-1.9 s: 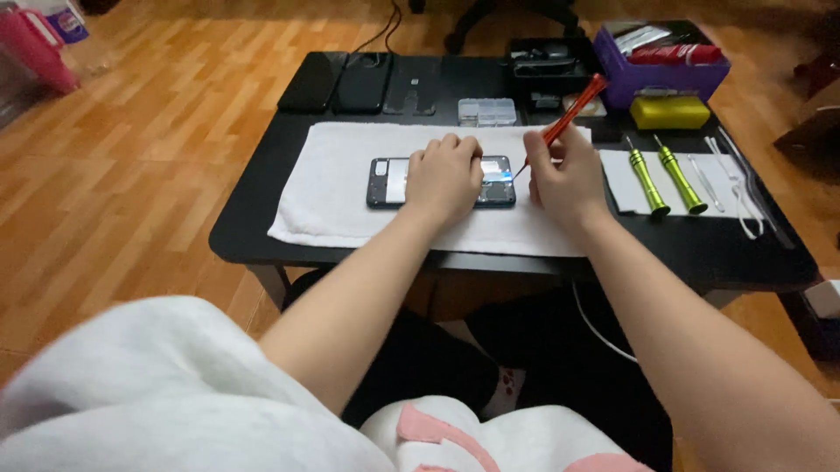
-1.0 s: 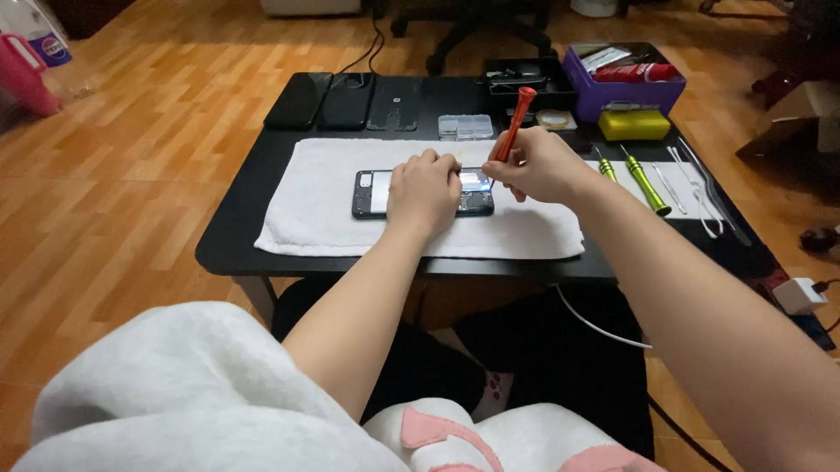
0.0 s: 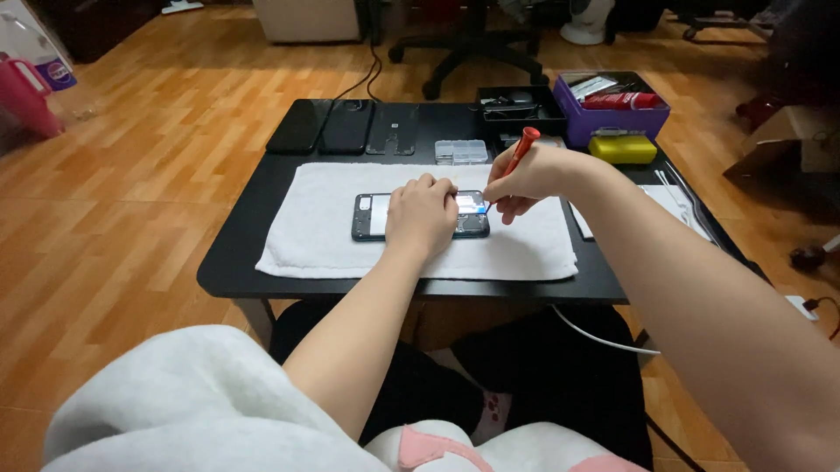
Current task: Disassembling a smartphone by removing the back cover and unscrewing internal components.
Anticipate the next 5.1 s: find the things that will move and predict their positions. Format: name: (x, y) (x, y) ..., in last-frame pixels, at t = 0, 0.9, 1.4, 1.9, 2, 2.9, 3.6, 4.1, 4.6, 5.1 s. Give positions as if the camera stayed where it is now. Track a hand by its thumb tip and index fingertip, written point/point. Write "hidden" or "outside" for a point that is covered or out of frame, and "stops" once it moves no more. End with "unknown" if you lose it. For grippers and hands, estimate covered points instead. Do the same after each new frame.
left hand: (449, 197)/(454, 195) (449, 198)/(454, 196) (468, 200)/(455, 195) stops
right hand: (487, 202)/(489, 200) (485, 207)/(477, 199) (473, 186)/(478, 205) (485, 209)/(484, 199) (486, 213)/(481, 201) (482, 187)/(484, 196) (486, 208)/(478, 201) (494, 201)/(504, 198) (501, 212)/(489, 208) (487, 196)/(496, 198)

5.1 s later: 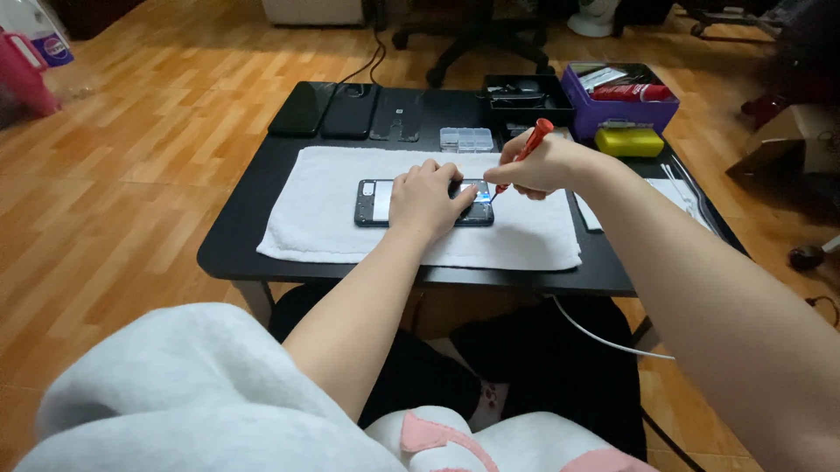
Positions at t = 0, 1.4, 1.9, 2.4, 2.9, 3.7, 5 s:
red precision screwdriver: (521, 156) (541, 143) (523, 154) (524, 156) (526, 154) (524, 162) (522, 160)
right hand: (494, 182)/(502, 185) (515, 172)/(521, 173) (488, 172)/(499, 179) (490, 173)/(500, 179) (491, 171)/(500, 179) (493, 188)/(494, 193) (493, 185)/(489, 180)

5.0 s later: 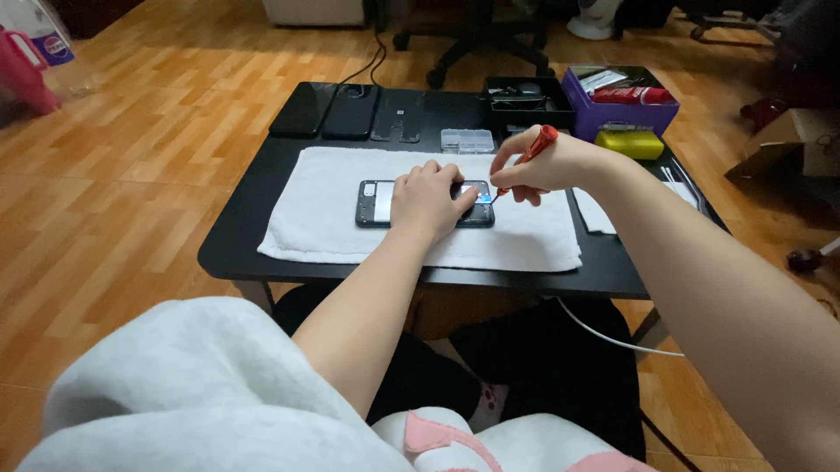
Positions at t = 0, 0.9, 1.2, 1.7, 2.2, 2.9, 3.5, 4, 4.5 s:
right hand: (494, 186)/(491, 181) (495, 182)/(498, 186) (503, 197)/(501, 192) (497, 187)/(494, 202) (507, 198)/(501, 191) (501, 191)/(504, 187) (504, 204)/(497, 207) (499, 197)/(503, 189) (516, 207)/(496, 206)

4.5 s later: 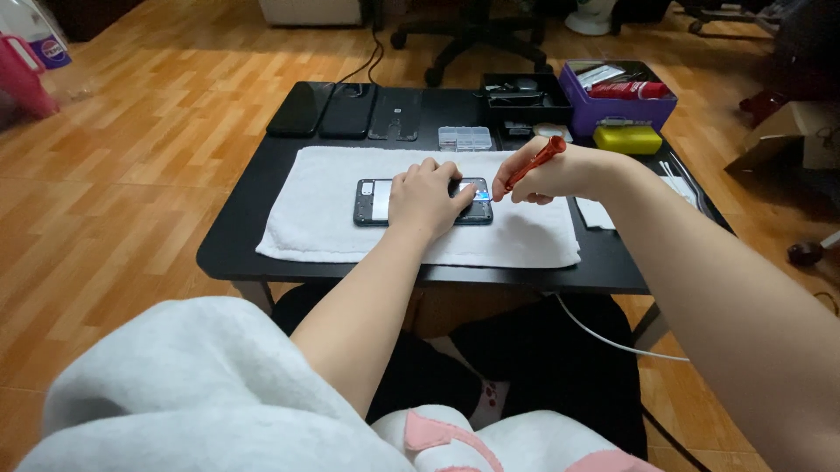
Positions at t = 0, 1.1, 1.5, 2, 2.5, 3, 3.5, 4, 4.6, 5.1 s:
red precision screwdriver: (530, 167) (536, 158) (532, 167) (510, 195) (499, 201) (495, 202) (509, 191) (506, 167) (515, 156) (515, 159)
left hand: (475, 185)/(458, 180) (474, 185)/(458, 179) (474, 183)/(457, 179) (474, 184)/(457, 179) (473, 184)/(457, 179) (472, 184)/(457, 178) (474, 183)/(457, 179) (490, 165)/(482, 159) (493, 156)/(495, 162) (457, 139)/(456, 148)
right hand: (514, 202)/(494, 203) (517, 196)/(503, 195) (515, 174)/(499, 176) (500, 215)/(490, 197) (498, 218)/(485, 201) (500, 218)/(485, 199) (505, 209)/(497, 192) (497, 176)/(491, 160) (500, 165)/(500, 151) (494, 158)/(501, 153)

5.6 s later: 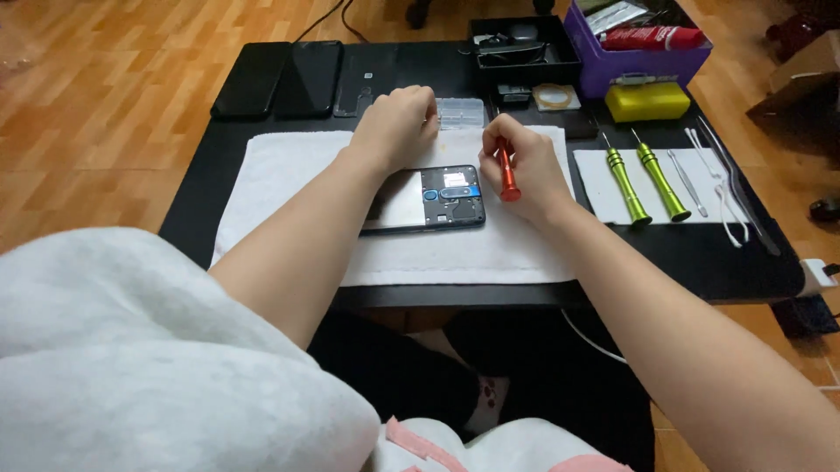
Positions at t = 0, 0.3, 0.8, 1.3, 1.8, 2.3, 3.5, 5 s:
red precision screwdriver: (503, 156) (504, 156) (504, 157) (502, 157) (502, 156) (516, 142) (520, 120) (484, 114)
left hand: (436, 119)/(433, 122) (429, 116)/(433, 114) (434, 115)/(432, 113) (432, 115)/(430, 113) (423, 107)/(430, 99) (427, 120)/(437, 119) (418, 123)/(435, 114) (448, 175)/(448, 168)
right hand: (485, 160)/(488, 154) (486, 157)/(487, 151) (486, 160)/(487, 155) (486, 163)/(485, 158) (492, 165)/(489, 159) (492, 129)/(487, 124) (480, 131)/(494, 140) (468, 131)/(471, 160)

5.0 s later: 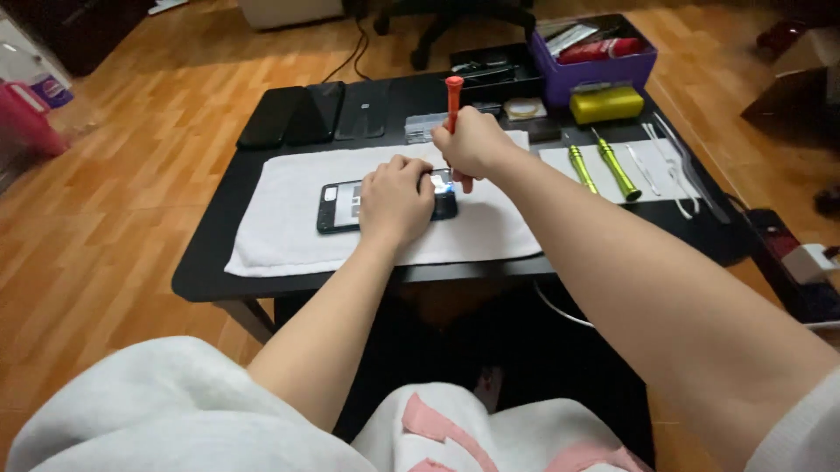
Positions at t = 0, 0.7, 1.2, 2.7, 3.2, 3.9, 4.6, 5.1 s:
red precision screwdriver: (453, 123) (452, 118) (446, 126) (466, 128) (464, 129) (450, 128) (468, 132) (461, 137)
right hand: (442, 139)/(446, 162) (448, 139)/(442, 151) (433, 154)/(439, 158) (443, 157)/(470, 160) (437, 159)/(469, 166) (438, 169)/(442, 161) (450, 158)/(461, 162) (449, 171)/(452, 166)

